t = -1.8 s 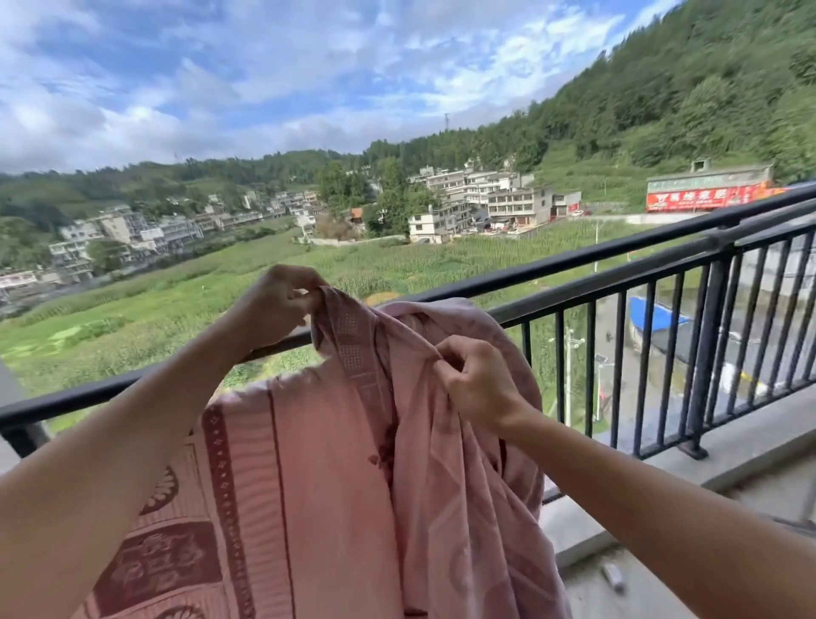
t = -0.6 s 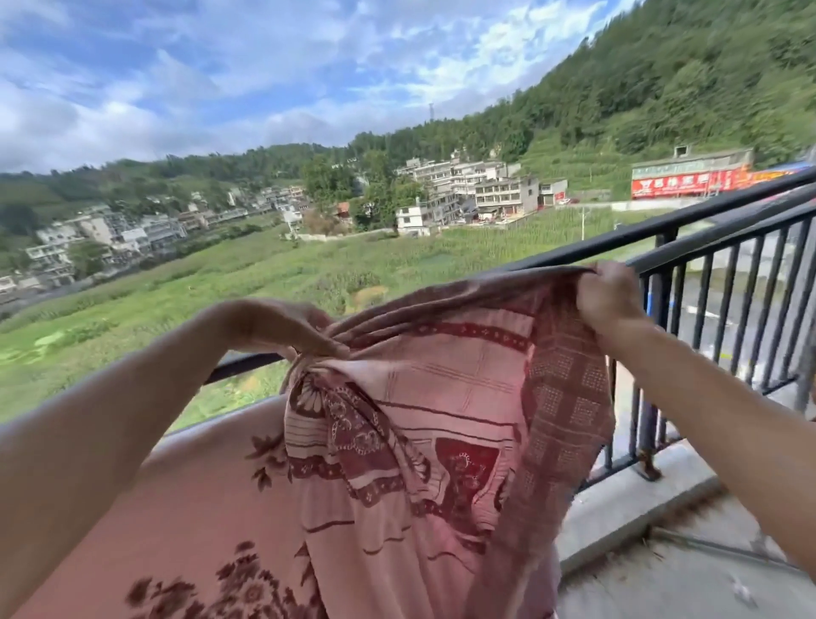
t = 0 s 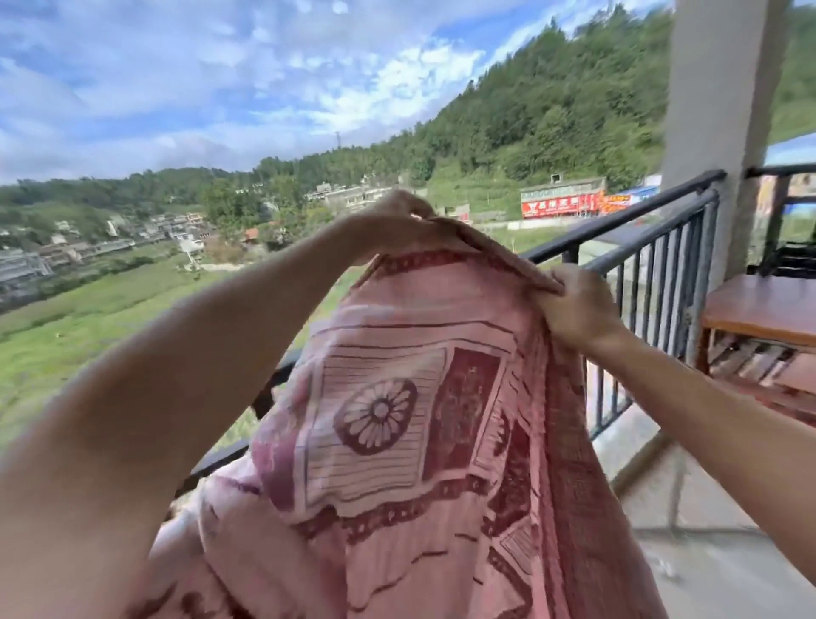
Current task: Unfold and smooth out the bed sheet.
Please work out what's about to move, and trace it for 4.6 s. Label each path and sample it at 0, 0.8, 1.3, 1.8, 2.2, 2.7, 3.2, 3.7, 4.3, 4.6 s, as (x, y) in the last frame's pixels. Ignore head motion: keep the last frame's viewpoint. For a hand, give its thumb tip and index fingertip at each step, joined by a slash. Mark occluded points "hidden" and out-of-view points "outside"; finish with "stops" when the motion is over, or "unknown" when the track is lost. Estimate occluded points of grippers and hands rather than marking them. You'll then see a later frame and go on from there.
pink floral bed sheet: (408, 459) (558, 410) (502, 486) (414, 560) (508, 504) (553, 484) (501, 513) (537, 497) (627, 396) (650, 386)
left hand: (458, 233)/(439, 240) (540, 253)/(530, 255) (393, 334)/(383, 364) (341, 392)/(329, 452) (418, 339)/(392, 381) (404, 313)/(385, 382) (379, 321)/(368, 384) (403, 321)/(400, 353) (583, 266)/(536, 287) (616, 248)/(589, 266)
right hand: (528, 290)/(535, 304) (650, 251)/(648, 233) (489, 322)/(498, 333) (525, 265)/(550, 269) (528, 305)/(521, 309) (531, 323)/(505, 316) (549, 219)/(552, 231) (617, 244)/(622, 248) (707, 188)/(704, 201) (679, 209)/(678, 223)

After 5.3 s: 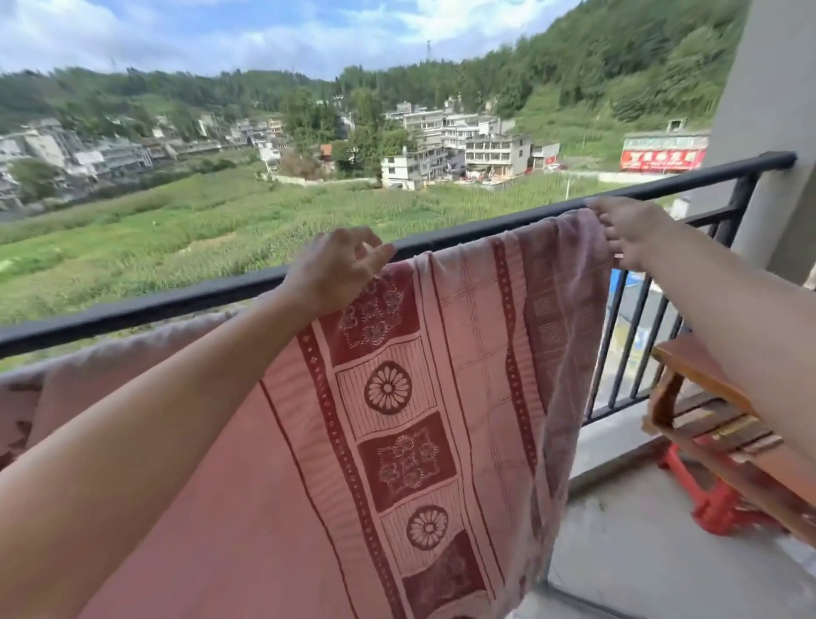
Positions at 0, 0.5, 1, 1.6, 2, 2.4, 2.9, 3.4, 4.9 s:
pink floral bed sheet: (344, 447) (417, 388) (513, 380) (558, 389) (610, 413) (594, 414) (564, 427) (564, 376) (85, 576)
left hand: (394, 248)/(384, 252) (415, 216)/(410, 226) (577, 229)/(556, 226) (537, 207)/(535, 208) (528, 247)/(524, 248) (525, 219)/(525, 221) (522, 199)/(528, 203) (554, 210)/(553, 215) unknown
right hand: (586, 200)/(579, 212) (611, 157)/(633, 152) (597, 207)/(579, 211) (590, 164)/(594, 170) (582, 224)/(560, 222) (549, 244)/(522, 228) (552, 156)/(545, 164) (581, 194)/(570, 204) outside

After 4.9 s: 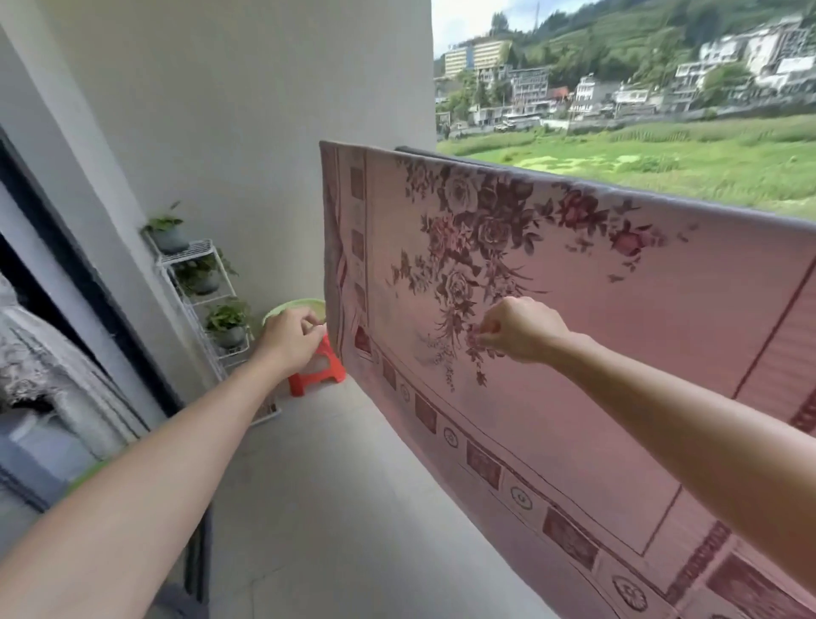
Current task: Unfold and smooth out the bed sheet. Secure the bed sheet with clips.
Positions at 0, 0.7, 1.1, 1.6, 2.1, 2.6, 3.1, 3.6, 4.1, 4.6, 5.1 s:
pink floral bed sheet: (523, 376) (523, 376) (523, 376) (428, 258) (432, 252) (436, 276) (434, 287) (446, 299) (530, 322) stops
left hand: (321, 328)/(320, 330) (284, 246)/(282, 248) (272, 224)/(270, 226) (295, 196)/(295, 198) (322, 149)/(323, 157) (328, 142)/(325, 144) (325, 142)/(322, 141) (325, 131)/(326, 126) (359, 197)/(363, 196) (370, 306)/(374, 309) (452, 410)/(459, 422)
right hand: (477, 342)/(486, 346) (357, 228)/(362, 230) (331, 199)/(334, 199) (335, 147)/(335, 142) (337, 144)/(341, 143) (335, 141)/(341, 143) (340, 139)/(344, 145) (350, 137)/(360, 139) (363, 207)/(373, 210) (349, 350)/(358, 360) (378, 477)/(378, 483)

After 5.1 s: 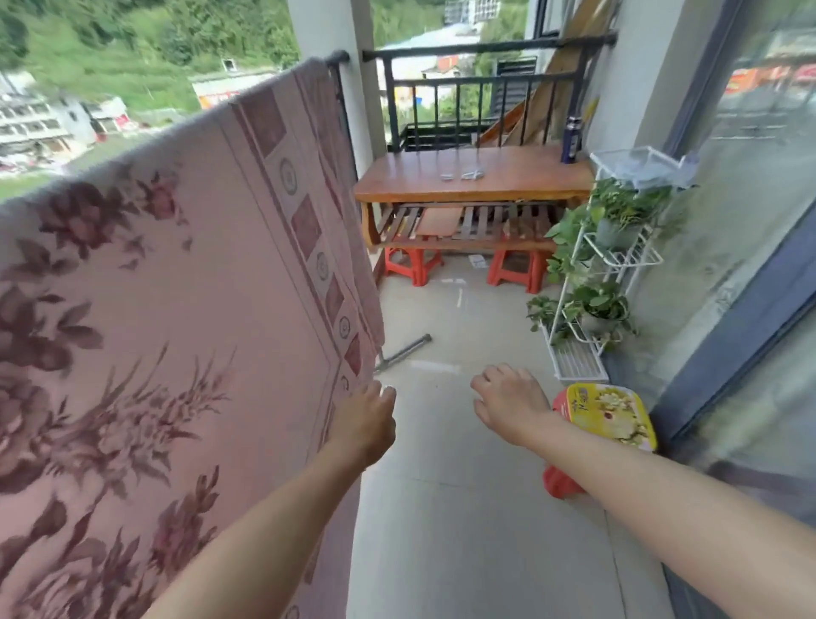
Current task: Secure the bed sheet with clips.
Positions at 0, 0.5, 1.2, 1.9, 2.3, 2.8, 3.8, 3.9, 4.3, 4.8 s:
pink floral bed sheet: (179, 345) (179, 345) (179, 345) (179, 345) (179, 345) (179, 345) (179, 345) (179, 345) (179, 345) (347, 149)
silver metal clip: (446, 177) (446, 177) (446, 177) (446, 177) (446, 177) (452, 179) (395, 155) (387, 151) (342, 80) hidden
silver metal clip: (467, 176) (467, 176) (467, 176) (467, 176) (467, 176) (466, 177) (402, 142) (392, 142) (349, 119) (344, 115)
left hand: (380, 413)/(385, 402) (438, 274)/(441, 270) (442, 174)/(444, 175) (453, 158)/(452, 160) (449, 172)/(448, 172) (447, 185)/(448, 180) (392, 150)/(386, 151) (384, 144)/(380, 149) (344, 75)/(339, 73) (324, 79)/(312, 72)
right hand: (490, 423)/(494, 408) (506, 261)/(508, 260) (486, 169)/(488, 170) (485, 154)/(486, 157) (470, 165)/(472, 169) (466, 176)/(469, 178) (403, 147)/(400, 144) (392, 148)/(390, 144) (348, 124)/(347, 122) (320, 114)/(319, 121)

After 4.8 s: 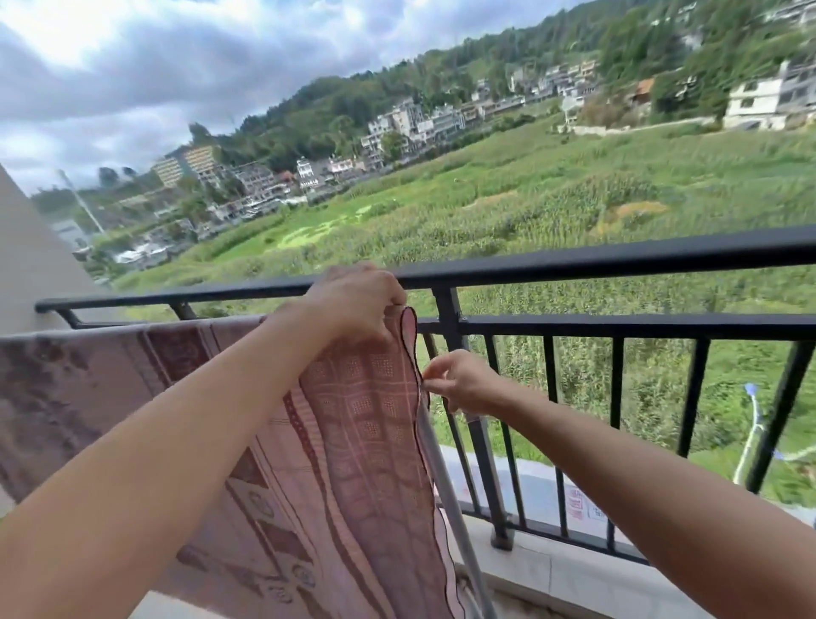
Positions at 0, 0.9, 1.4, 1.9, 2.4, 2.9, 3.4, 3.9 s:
pink floral bed sheet: (281, 459) (304, 455) (311, 451) (314, 435) (308, 438) (299, 440) (292, 437) (292, 437)
silver metal clip: hidden hidden hidden hidden (421, 322) (418, 317) (388, 309) (417, 530)
silver metal clip: (507, 423) (467, 398) (492, 474) (505, 420) (462, 365) (439, 372) stops
left hand: (403, 347)/(394, 321) (413, 357)/(408, 335) (423, 358)/(429, 327) (423, 341)/(424, 341) (431, 339)/(430, 340) (428, 344)/(431, 338) (428, 325)/(400, 309) (427, 554)/(428, 513)
right hand: (424, 380)/(424, 386) (432, 391)/(438, 398) (491, 473)/(507, 437) (510, 435)/(524, 392) (467, 382)/(488, 372) (442, 385)/(457, 369) (485, 399)/(503, 369) (499, 547)/(505, 542)

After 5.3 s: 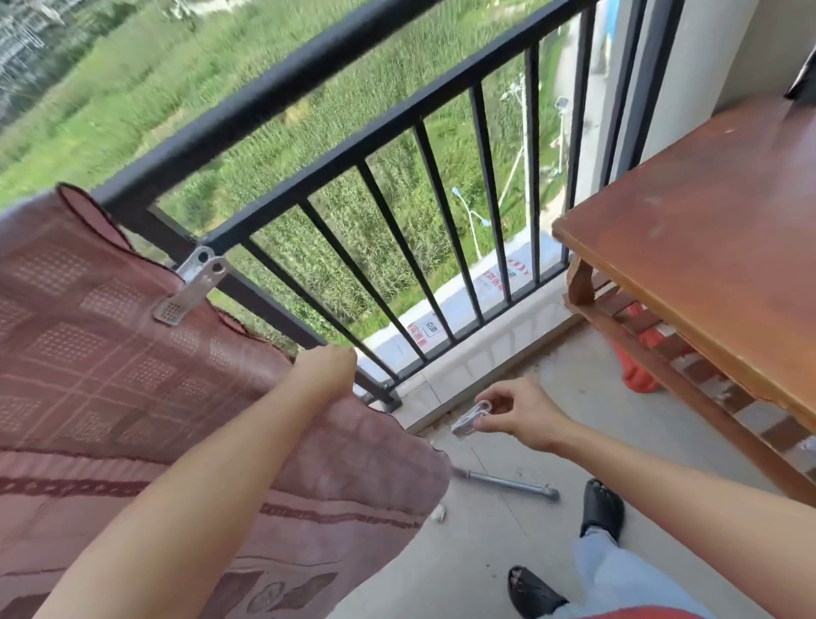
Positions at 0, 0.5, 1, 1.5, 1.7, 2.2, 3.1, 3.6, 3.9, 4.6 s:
pink floral bed sheet: (153, 428) (167, 432) (187, 446) (239, 433) (247, 431) (252, 428) (378, 406) stops
silver metal clip: (471, 419) (478, 413) (441, 431) (411, 414) (397, 416) (393, 417) stops
left hand: (337, 376)/(340, 373) (368, 404)/(372, 406) (358, 405)/(365, 406) (375, 407)/(373, 404) (378, 413)/(381, 415) (373, 401)/(385, 407) (631, 366)/(633, 369) outside outside (786, 415)/(778, 402)
right hand: (474, 426)/(476, 411) (483, 421)/(483, 405) (450, 436)/(455, 428) (422, 411)/(430, 411) (410, 410)/(413, 407) (400, 421)/(396, 402) (784, 420)/(779, 411) outside outside outside

